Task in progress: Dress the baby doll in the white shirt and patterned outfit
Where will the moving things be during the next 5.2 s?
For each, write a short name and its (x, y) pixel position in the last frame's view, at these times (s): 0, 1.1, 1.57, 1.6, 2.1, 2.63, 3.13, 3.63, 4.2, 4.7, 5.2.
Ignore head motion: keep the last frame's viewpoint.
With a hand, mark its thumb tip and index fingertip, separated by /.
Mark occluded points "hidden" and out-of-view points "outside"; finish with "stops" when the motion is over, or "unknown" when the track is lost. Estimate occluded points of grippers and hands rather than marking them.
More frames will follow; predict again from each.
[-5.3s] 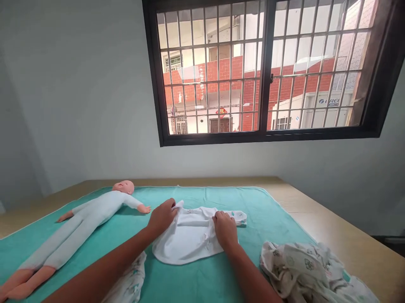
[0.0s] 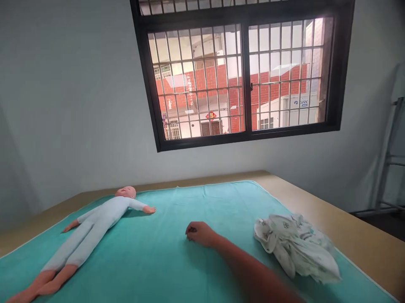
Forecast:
cream patterned baby wrap shirt: (291, 240) (288, 244) (271, 228) (269, 228) (170, 199) (183, 239) (191, 245) (178, 238) (198, 242) (167, 242) (184, 240)
right hand: (191, 236)/(186, 235) (282, 231)/(283, 222) (250, 166)/(255, 174) (245, 161)/(248, 168) (199, 140)/(188, 141) (230, 209)/(229, 206) (209, 225)/(195, 211) (211, 217)/(211, 220) (218, 204)/(225, 212) (212, 219)/(219, 221) (213, 199)/(220, 211)

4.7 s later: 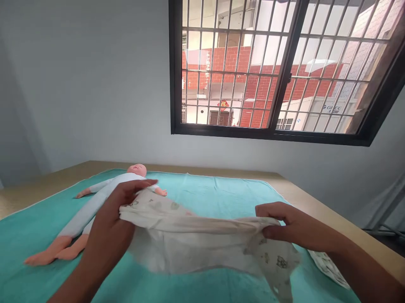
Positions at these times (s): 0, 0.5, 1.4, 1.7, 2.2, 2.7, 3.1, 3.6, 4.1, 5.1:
cream patterned baby wrap shirt: (206, 242) (206, 232) (203, 211) (203, 212) (204, 216) (203, 222) (202, 221) (205, 222) (205, 218) (204, 224)
right hand: (261, 228)/(265, 230) (246, 200)/(250, 213) (234, 233)/(230, 226) (236, 228)/(233, 230) (240, 226)/(239, 230) (251, 215)/(249, 215) (250, 218)/(252, 221) (255, 208)/(255, 209) (233, 214)/(229, 214) (220, 201)/(218, 201)

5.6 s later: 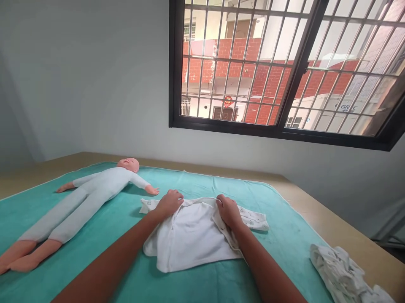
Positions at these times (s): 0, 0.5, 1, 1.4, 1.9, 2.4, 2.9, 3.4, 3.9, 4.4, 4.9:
left hand: (182, 200)/(184, 200) (181, 196)/(182, 196) (214, 222)/(213, 212) (219, 233)/(219, 217) (228, 258)/(222, 253) (229, 259)/(227, 259) (202, 216)/(206, 216) (181, 280)/(185, 268) (179, 250)/(179, 255) (178, 258)/(168, 265) (161, 214)/(168, 211)
right hand: (219, 202)/(216, 201) (224, 202)/(222, 203) (226, 201)/(225, 203) (231, 204)/(235, 210) (229, 201)/(232, 203) (233, 201)/(235, 203) (208, 212)/(205, 213) (235, 267)/(225, 256) (252, 254)/(243, 254) (248, 266)/(246, 271) (228, 206)/(225, 200)

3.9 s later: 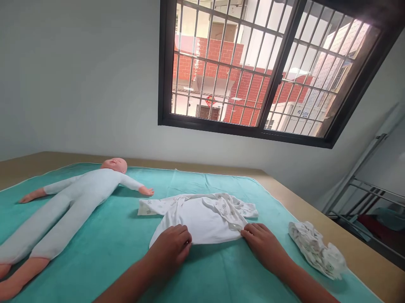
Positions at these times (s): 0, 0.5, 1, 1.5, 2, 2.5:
cream patterned baby wrap shirt: (201, 219) (202, 229) (199, 231) (195, 228) stops
left hand: (189, 243)/(189, 248) (189, 250)/(180, 259) (165, 213)/(171, 209) (147, 203)/(148, 203) stops
right hand: (250, 237)/(242, 238) (249, 247)/(248, 251) (224, 199)/(221, 194) (236, 201)/(241, 206) (228, 198)/(228, 198) (221, 197)/(220, 194)

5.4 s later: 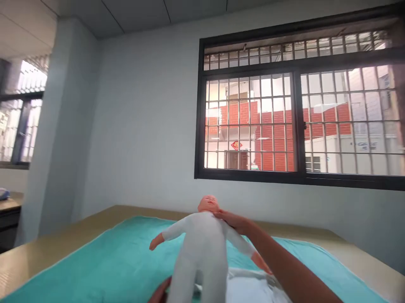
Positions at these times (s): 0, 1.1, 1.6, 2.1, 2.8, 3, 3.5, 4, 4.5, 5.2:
baby doll with white cloth body: (204, 248) hidden outside outside outside outside outside outside outside outside
cream patterned baby wrap shirt: (248, 288) (248, 288) outside outside outside outside outside (234, 295) (238, 286) (236, 282)

